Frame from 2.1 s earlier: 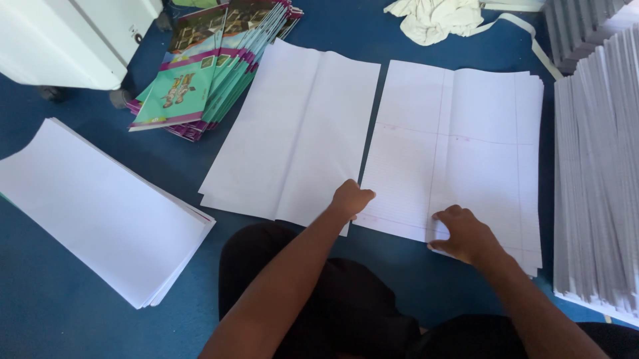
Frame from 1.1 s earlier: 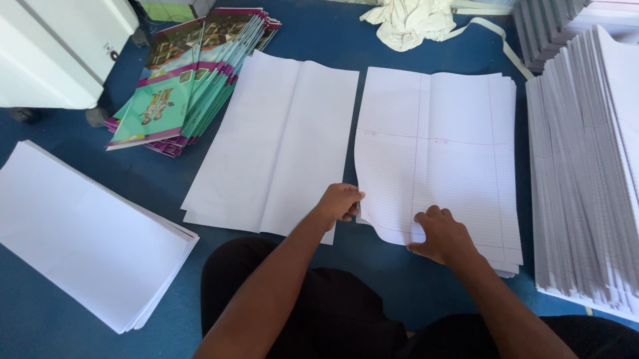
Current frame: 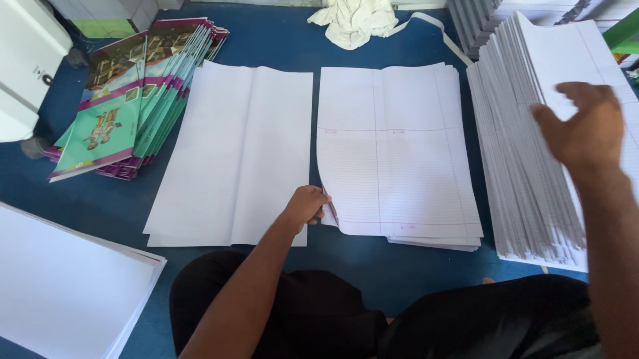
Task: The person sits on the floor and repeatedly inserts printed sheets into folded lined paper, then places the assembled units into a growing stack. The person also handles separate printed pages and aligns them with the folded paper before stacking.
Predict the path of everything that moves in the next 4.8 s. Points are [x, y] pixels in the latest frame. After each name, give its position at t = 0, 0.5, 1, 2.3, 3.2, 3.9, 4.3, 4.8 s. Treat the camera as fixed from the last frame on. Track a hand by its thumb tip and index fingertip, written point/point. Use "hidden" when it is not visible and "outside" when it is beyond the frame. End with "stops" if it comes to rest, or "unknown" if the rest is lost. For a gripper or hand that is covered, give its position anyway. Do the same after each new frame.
folded bundle of lined paper: [589, 135] [579, 128] [578, 127] [580, 126] [583, 119] [574, 126] [537, 86] [537, 86]
left hand: [329, 197]/[327, 199] [329, 202]/[323, 201] [327, 203]/[324, 198] [334, 199]/[329, 195] [336, 197]/[321, 191] [336, 203]/[313, 182] [339, 204]/[321, 187] [340, 206]/[323, 185]
right hand: [543, 111]/[563, 99] [558, 158]/[556, 180] [561, 160]/[567, 170] [561, 169]/[565, 181] [569, 161]/[585, 150] [555, 147]/[567, 135] [385, 169]/[389, 170] [345, 198]/[345, 205]

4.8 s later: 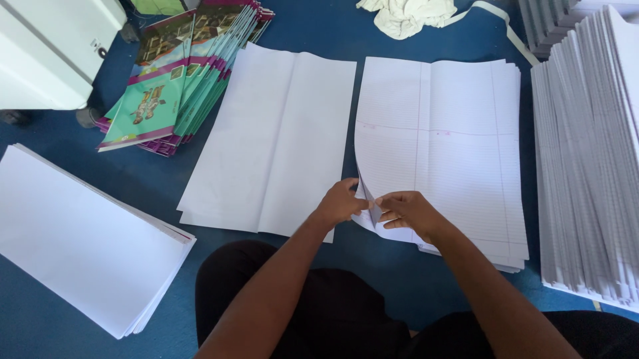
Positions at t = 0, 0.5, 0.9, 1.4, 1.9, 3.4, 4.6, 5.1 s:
folded bundle of lined paper: [631, 85] [631, 85] [631, 85] [631, 85] [631, 85] outside outside [625, 163]
left hand: [372, 206]/[356, 182] [370, 207]/[358, 183] [369, 209]/[362, 183] [343, 178]/[347, 177] [362, 194]/[359, 191] [359, 192]/[356, 183] stops
right hand: [379, 198]/[378, 205] [379, 200]/[373, 209] [377, 203]/[372, 209] [391, 194]/[386, 204] [399, 191]/[397, 193] [627, 152]/outside [622, 168]/[637, 151] [621, 173]/[637, 161]

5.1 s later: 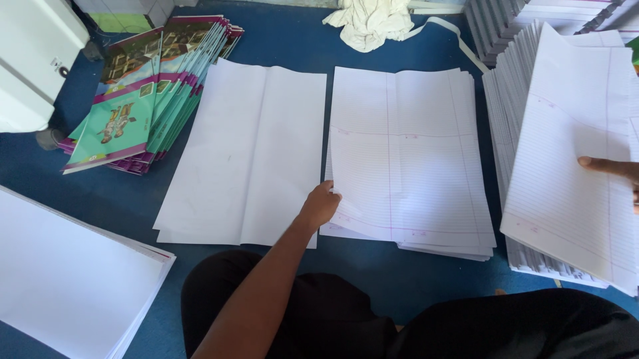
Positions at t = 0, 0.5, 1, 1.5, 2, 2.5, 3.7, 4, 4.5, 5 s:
single lined paper sheet: [404, 155] [406, 153] [391, 153] [372, 155] [372, 154] [374, 152] [413, 162] [411, 160] stops
folded bundle of lined paper: [573, 155] [566, 142] [496, 135] [436, 145] [435, 151] [437, 149] [478, 154] [474, 150] [469, 148] [459, 151]
left hand: [338, 194]/[335, 185] [338, 193]/[335, 185] [325, 187]/[324, 182] [320, 183]/[322, 186] [334, 184]/[334, 192] [357, 183]/[360, 189] [373, 213]/[371, 215] [363, 208]/[366, 210] [364, 215]/[360, 204] [363, 217]/[365, 213]
right hand: [573, 165]/[586, 153] [583, 161]/[589, 154] [520, 135]/[524, 139] [458, 149]/[462, 146] [445, 158]/[448, 153] [445, 161]/[448, 154] [446, 189]/[446, 179] [443, 183]/[442, 169] [444, 182]/[443, 166] [445, 186]/[448, 170]

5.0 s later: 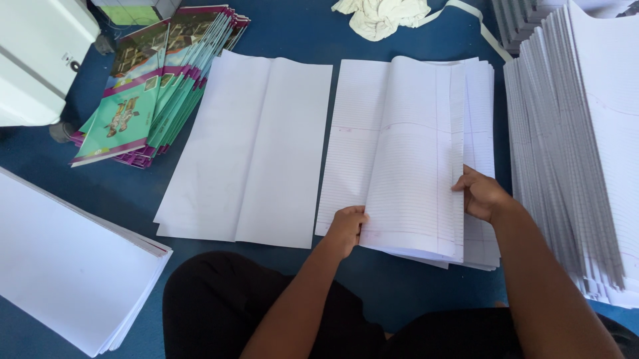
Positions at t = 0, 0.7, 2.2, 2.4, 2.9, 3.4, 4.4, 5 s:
single lined paper sheet: [415, 160] [414, 162] [407, 172] [406, 171] [403, 172] [411, 126] [448, 77] [444, 82]
left hand: [367, 216]/[370, 211] [365, 213]/[365, 211] [368, 200]/[370, 201] [366, 198]/[370, 196] [358, 191]/[361, 198] [368, 164]/[370, 164] [382, 120]/[389, 112] [384, 130]/[392, 125]
right hand: [454, 187]/[459, 169] [439, 188]/[445, 185] [427, 186]/[438, 191] [427, 187]/[434, 187] [426, 187]/[430, 192] [435, 160]/[436, 156] [460, 141]/[462, 125] [446, 139]/[478, 108]

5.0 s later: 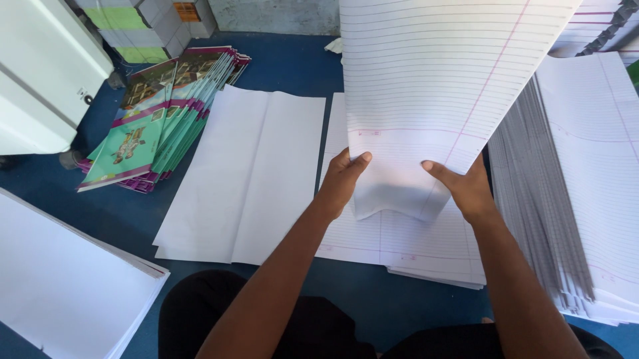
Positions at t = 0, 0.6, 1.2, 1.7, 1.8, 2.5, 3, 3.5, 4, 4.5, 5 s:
single lined paper sheet: [419, 115] [399, 127] [406, 152] [402, 192] [402, 191] [403, 194] [406, 195] stops
white sheet with printed pictures: [250, 175] [250, 175] [250, 175] [250, 175] [250, 175] [250, 175] [250, 175] [249, 175] [249, 176] [253, 169] [274, 138]
left hand: [369, 155]/[376, 151] [361, 156]/[364, 152] [357, 209]/[357, 206] [357, 237]/[357, 235] [358, 237]/[358, 235] [318, 218]/[321, 214] [190, 221]/[184, 219] [195, 231]/[166, 233] [194, 232]/[167, 231] [194, 199]/[192, 199] [225, 180]/[224, 183]
right hand: [423, 164]/[451, 137] [422, 166]/[422, 161] [424, 175]/[427, 174] [423, 196]/[429, 199] [420, 199]/[426, 203] [418, 216]/[427, 216] stops

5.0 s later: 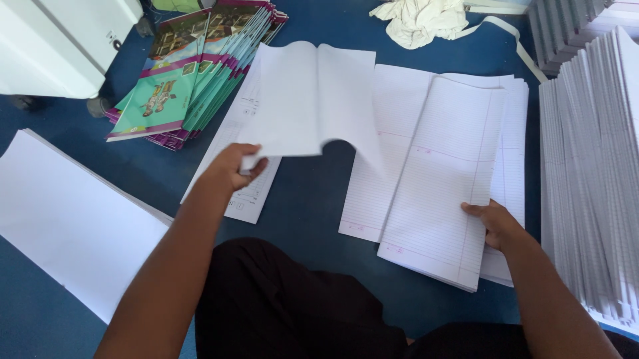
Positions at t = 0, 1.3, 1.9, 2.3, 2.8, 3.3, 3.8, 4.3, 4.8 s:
single lined paper sheet: [448, 179] [434, 151] [435, 176] [433, 172] hidden hidden hidden hidden hidden
white sheet with printed pictures: [315, 105] [365, 145] [384, 167] [385, 166] [393, 161] [394, 160] [396, 162] stops
left hand: [258, 146]/[255, 150] [348, 188]/[353, 166] [362, 168]/[363, 179] [345, 183]/[350, 190] [344, 178]/[352, 181] [347, 177]/[355, 180] [348, 179]/[356, 184] [349, 179]/[358, 186] [361, 186]/[367, 190]
right hand: [460, 205]/[468, 202] [454, 176]/[459, 169] [425, 193]/[425, 186] [421, 190]/[420, 181] [423, 186]/[421, 179] [425, 182]/[419, 175] [424, 180]/[419, 176] [425, 178]/[418, 176] [424, 178]/[416, 183]

